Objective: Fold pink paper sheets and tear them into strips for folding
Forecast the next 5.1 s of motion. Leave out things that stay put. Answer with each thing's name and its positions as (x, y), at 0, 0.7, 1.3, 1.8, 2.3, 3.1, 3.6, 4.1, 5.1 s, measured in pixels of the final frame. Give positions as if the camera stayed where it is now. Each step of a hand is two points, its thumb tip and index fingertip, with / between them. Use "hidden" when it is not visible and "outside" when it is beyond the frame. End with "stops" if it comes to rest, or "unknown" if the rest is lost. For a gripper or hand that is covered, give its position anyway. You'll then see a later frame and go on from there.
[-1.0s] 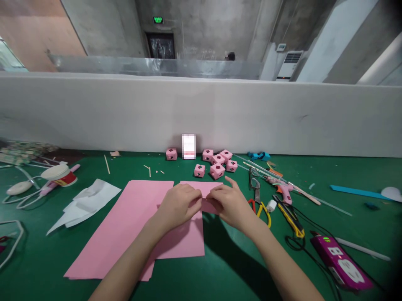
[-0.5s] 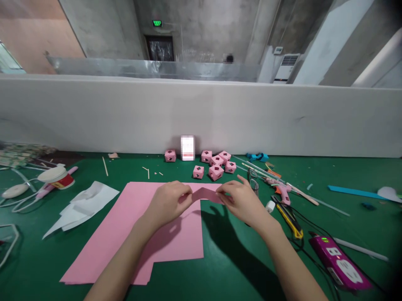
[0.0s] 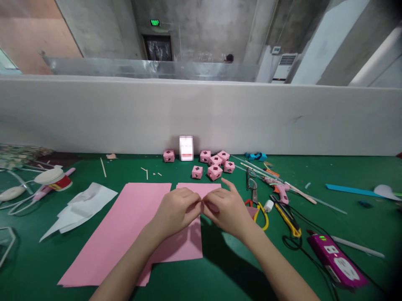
pink paper strip: (217, 207) (203, 193) (205, 208) (204, 204) (227, 205) (195, 210) (203, 231) (203, 220) (197, 229)
left hand: (198, 202)/(197, 209) (183, 193)/(184, 198) (189, 199)/(191, 204) (196, 201)/(198, 198) (189, 213)/(191, 217) (173, 223)/(179, 220) (185, 233)/(189, 230) (177, 228)/(183, 228) (184, 234)/(190, 229)
right hand: (204, 202)/(208, 209) (233, 177)/(231, 179) (211, 201)/(208, 206) (214, 199)/(209, 204) (195, 211)/(196, 213) (215, 214)/(214, 203) (195, 230)/(191, 228) (228, 206)/(226, 207) (199, 230)/(195, 229)

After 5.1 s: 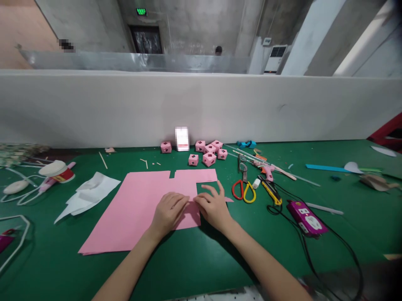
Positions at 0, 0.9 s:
left hand: (185, 204)/(190, 200) (176, 197)/(179, 199)
right hand: (198, 202)/(194, 201) (207, 195)/(201, 196)

